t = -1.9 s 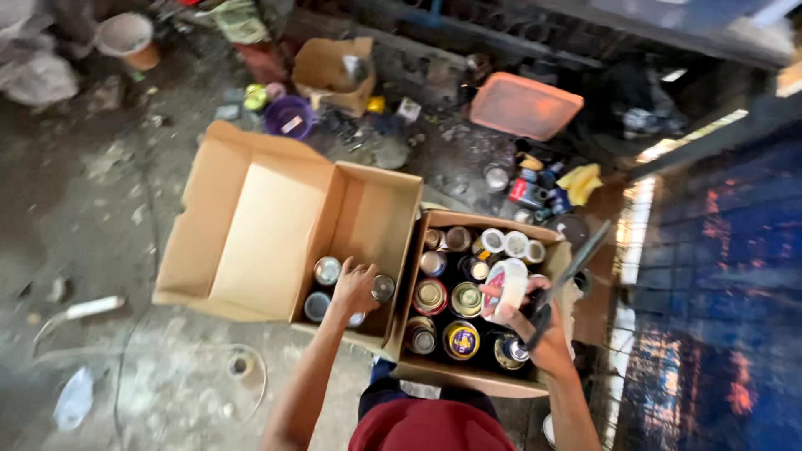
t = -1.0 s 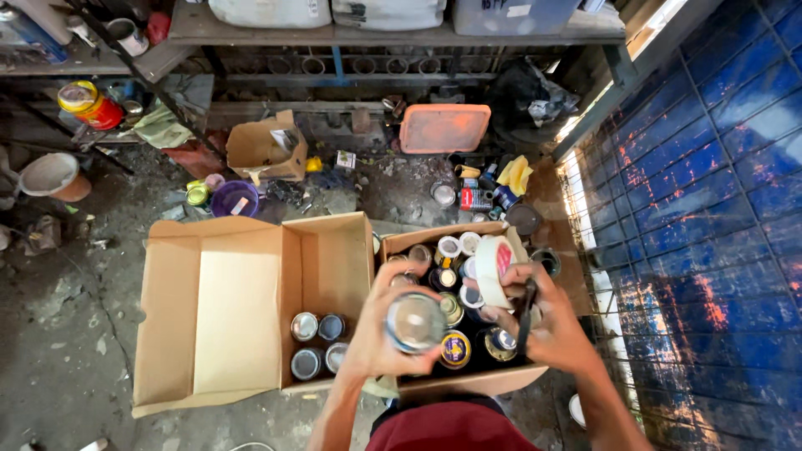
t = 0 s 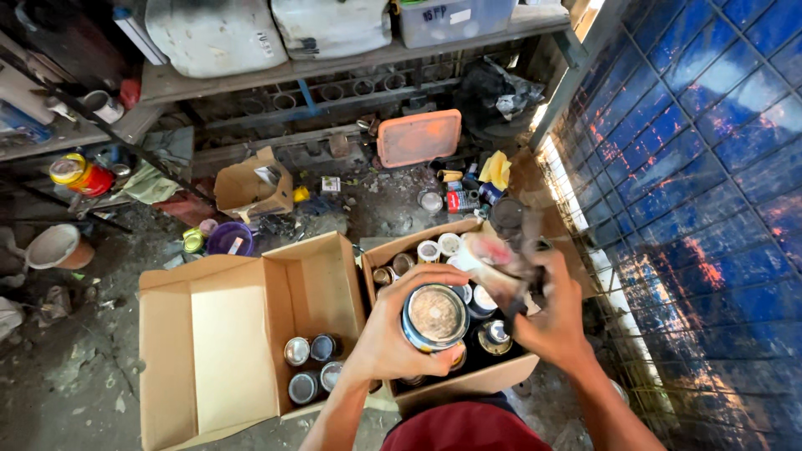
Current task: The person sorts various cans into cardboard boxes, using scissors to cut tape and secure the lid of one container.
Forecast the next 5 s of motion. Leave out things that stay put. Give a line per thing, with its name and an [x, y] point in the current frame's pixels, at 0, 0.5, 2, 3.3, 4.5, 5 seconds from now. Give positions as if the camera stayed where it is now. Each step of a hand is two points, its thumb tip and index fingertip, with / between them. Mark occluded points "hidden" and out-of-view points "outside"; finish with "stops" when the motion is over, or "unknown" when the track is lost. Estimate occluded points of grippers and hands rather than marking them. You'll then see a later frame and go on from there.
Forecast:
yellow and blue paint can: [435, 317] [375, 293] [409, 269] [417, 302] [417, 310] [434, 309]
roll of masking tape: [489, 259] [523, 242] [484, 275] [492, 267] [494, 278] [505, 280]
large black-handled scissors: [528, 269] [591, 281] [510, 324] [489, 279] [530, 284] [510, 283]
left hand: [457, 352]/[462, 284] [411, 315]/[392, 256] [446, 297]/[380, 246] [428, 320]/[409, 274] [431, 360]/[427, 279] [442, 351]/[439, 270]
right hand: [494, 287]/[525, 258] [514, 272]/[569, 258] [489, 314]/[512, 294] [497, 309]/[510, 273] [506, 317]/[533, 284] [518, 323]/[526, 274]

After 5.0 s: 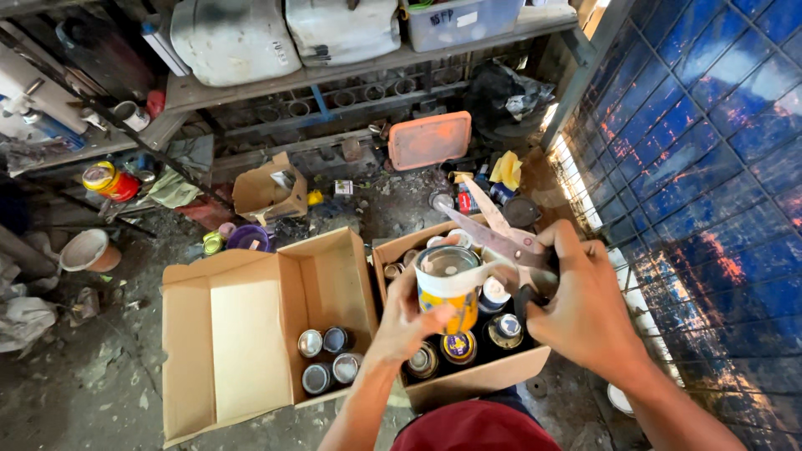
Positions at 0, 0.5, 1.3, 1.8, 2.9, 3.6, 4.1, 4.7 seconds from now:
yellow and blue paint can: [447, 283] [443, 296] [441, 294] [446, 278] [442, 291] [447, 287] [442, 276] [434, 262]
roll of masking tape: [516, 254] [528, 262] [517, 282] [524, 254] [537, 269] [545, 273] [531, 271] [546, 245]
large black-handled scissors: [521, 257] [533, 274] [559, 272] [551, 272] [566, 294] [581, 302] [567, 284] [555, 259]
left hand: [456, 319]/[453, 247] [460, 346]/[451, 266] [460, 345]/[454, 268] [453, 312]/[457, 261] [464, 340]/[460, 281] [462, 338]/[462, 281] [461, 318]/[457, 261] [454, 305]/[450, 258]
right hand: [530, 296]/[537, 247] [538, 305]/[553, 259] [531, 312]/[561, 266] [550, 305]/[566, 261] [550, 319]/[582, 284] [579, 343]/[589, 284] [560, 323]/[583, 278] [550, 293]/[576, 256]

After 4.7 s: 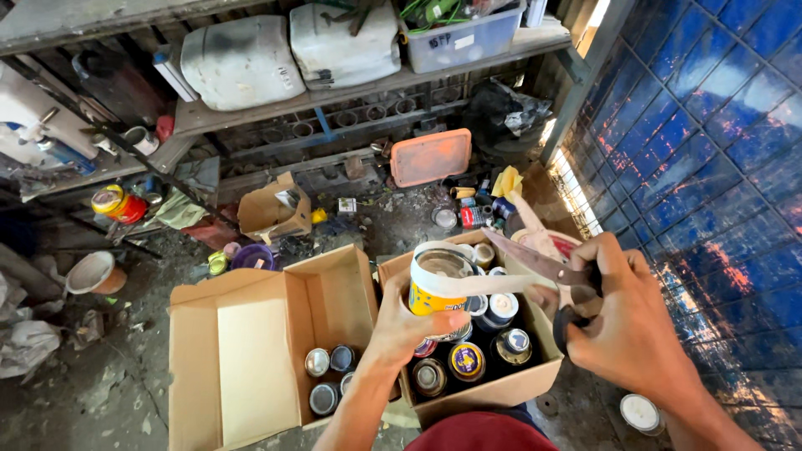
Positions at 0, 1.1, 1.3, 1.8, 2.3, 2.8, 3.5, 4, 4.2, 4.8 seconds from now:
yellow and blue paint can: [440, 278] [452, 271] [456, 270] [475, 270] [485, 269] [481, 271] [461, 272] [455, 276] [457, 282] [452, 270]
roll of masking tape: [549, 259] [538, 240] [540, 239] [559, 233] [559, 237] [560, 242] [572, 248] stops
large black-handled scissors: [559, 272] [558, 255] [563, 254] [581, 258] [577, 258] [568, 272] [566, 280] [587, 291] [580, 293] [590, 289]
left hand: [461, 320]/[456, 273] [473, 319]/[460, 256] [471, 315]/[463, 260] [468, 303]/[473, 240] [479, 284]/[476, 237] [509, 313]/[483, 233] [496, 317]/[481, 238] [484, 315]/[472, 250] [485, 328]/[477, 251] [492, 310]/[449, 212]
right hand: [555, 306]/[579, 269] [563, 285]/[576, 237] [563, 294]/[583, 248] [590, 291]/[604, 243] [585, 291]/[599, 245] [576, 299]/[596, 255] [569, 301]/[599, 263] [591, 320]/[611, 274] [579, 307]/[604, 275] [586, 310]/[614, 271]

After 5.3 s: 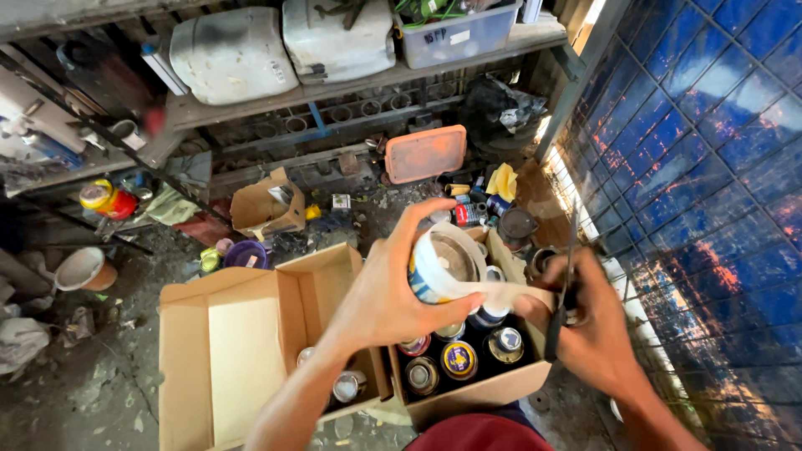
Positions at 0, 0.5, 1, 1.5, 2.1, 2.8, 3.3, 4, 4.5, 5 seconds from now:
yellow and blue paint can: [445, 264] [418, 251] [433, 243] [452, 240] [446, 236] [464, 218] [466, 222] [455, 272] [456, 285] [467, 295]
roll of masking tape: [519, 301] [460, 296] [445, 317] [483, 321] [442, 320] [474, 285] [508, 278] [524, 259] [508, 260] [509, 255]
large black-handled scissors: [566, 282] [576, 297] [528, 290] [529, 279] [527, 277] [597, 290] [580, 290] [606, 274] [571, 241] [574, 227]
left hand: [475, 304]/[450, 207] [439, 296]/[433, 186] [444, 295]/[455, 184] [457, 293]/[476, 178] [447, 289]/[465, 179] [480, 265]/[473, 157] [491, 273]/[482, 157] [484, 357]/[436, 182] [489, 360]/[447, 202] [508, 352]/[443, 227]
right hand: [516, 301]/[546, 278] [564, 356]/[549, 250] [575, 353]/[532, 250] [575, 335]/[533, 245] [588, 302]/[524, 253] [547, 340]/[566, 316] [491, 286]/[541, 284] [507, 314]/[556, 274] [508, 304]/[532, 262] [501, 305]/[535, 253]

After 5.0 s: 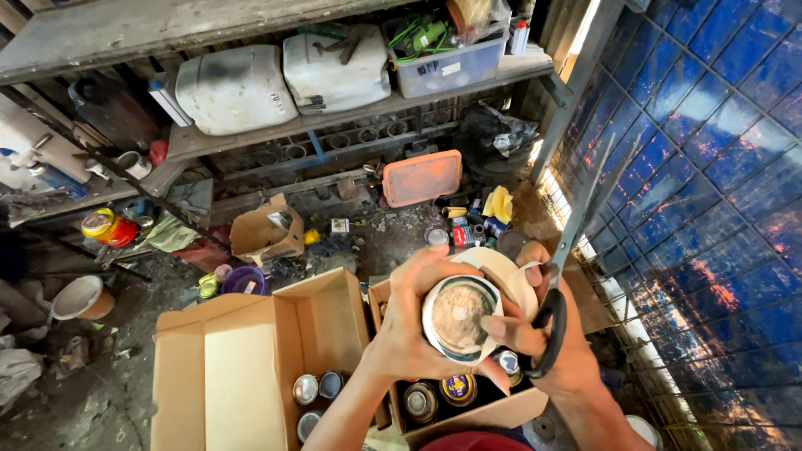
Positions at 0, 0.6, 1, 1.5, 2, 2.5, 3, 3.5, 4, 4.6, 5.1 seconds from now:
yellow and blue paint can: [461, 318] [463, 322] [464, 337] [480, 350] [482, 354] [490, 365] [491, 359] [488, 367] [491, 373] [463, 304] [452, 302]
roll of masking tape: [501, 278] [503, 277] [505, 275] [505, 289] [513, 290] [511, 291] [499, 269] [494, 290] [503, 291] [495, 275] [490, 270]
large black-handled scissors: [563, 251] [559, 242] [564, 238] [552, 265] [565, 260] [560, 262] [533, 246] [524, 269] [560, 267] [552, 258] [553, 261]
left hand: [503, 375]/[436, 252] [495, 371]/[450, 262] [493, 400]/[437, 268] [494, 416]/[462, 282] [502, 409]/[463, 305] [506, 415]/[472, 309] [505, 411]/[480, 291] [499, 414]/[479, 291] [508, 419]/[472, 287] [453, 354]/[426, 286] [431, 304]/[424, 262]
right hand: [494, 327]/[526, 276] [498, 315]/[530, 268] [525, 291]/[539, 260] [501, 337]/[524, 285] [524, 335]/[533, 276] [499, 343]/[539, 293] [492, 317]/[511, 258] [497, 354]/[513, 292] [494, 341]/[530, 290] [489, 335]/[521, 274] [472, 331]/[517, 273]

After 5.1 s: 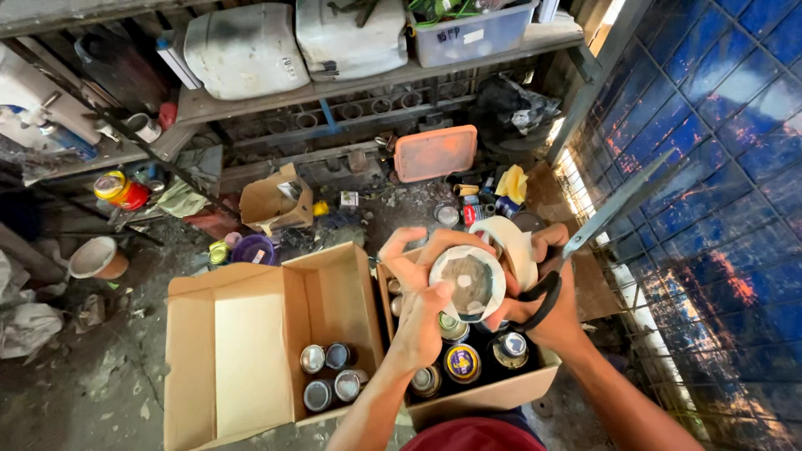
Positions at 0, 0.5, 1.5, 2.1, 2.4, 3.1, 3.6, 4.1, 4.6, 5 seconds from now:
yellow and blue paint can: [467, 283] [467, 284] [456, 281] [461, 282] [457, 277] [446, 276] [445, 275] [442, 273] [450, 281] [448, 277]
large black-handled scissors: [574, 246] [575, 253] [565, 244] [598, 261] [592, 263] [579, 269] [576, 270] [583, 279] [581, 289] [579, 287]
left hand: [445, 284]/[439, 240] [450, 275]/[429, 228] [490, 327]/[442, 283] [435, 294]/[444, 245] [440, 286]/[445, 236] [433, 301]/[432, 234] [427, 291]/[429, 231] [451, 303]/[419, 226] [448, 303]/[422, 223] [463, 300]/[414, 222]
right hand: [484, 313]/[534, 257] [487, 316]/[538, 260] [501, 326]/[524, 253] [485, 320]/[545, 263] [480, 315]/[541, 265] [467, 320]/[515, 270] [470, 313]/[531, 267] [469, 314]/[513, 286] [462, 322]/[501, 302] [473, 315]/[530, 284]

